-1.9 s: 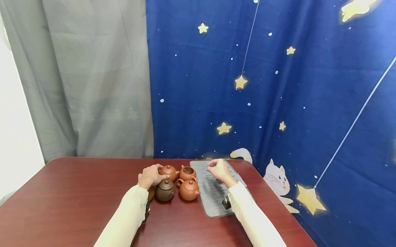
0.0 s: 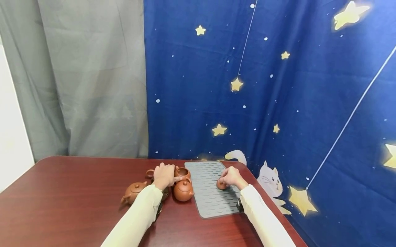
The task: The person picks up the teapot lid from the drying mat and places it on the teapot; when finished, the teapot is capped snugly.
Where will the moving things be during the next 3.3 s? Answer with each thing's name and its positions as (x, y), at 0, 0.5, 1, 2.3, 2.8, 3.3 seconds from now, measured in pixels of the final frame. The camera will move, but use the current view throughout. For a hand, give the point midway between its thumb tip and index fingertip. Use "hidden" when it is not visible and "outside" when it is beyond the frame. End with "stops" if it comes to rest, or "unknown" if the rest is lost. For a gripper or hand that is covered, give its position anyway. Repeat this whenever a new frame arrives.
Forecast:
small reddish clay teapot lid: (222, 184) (220, 185) (217, 184) (195, 172) (188, 170) (184, 169)
right hand: (217, 181) (217, 184) (214, 182) (192, 170) (185, 169) (182, 168)

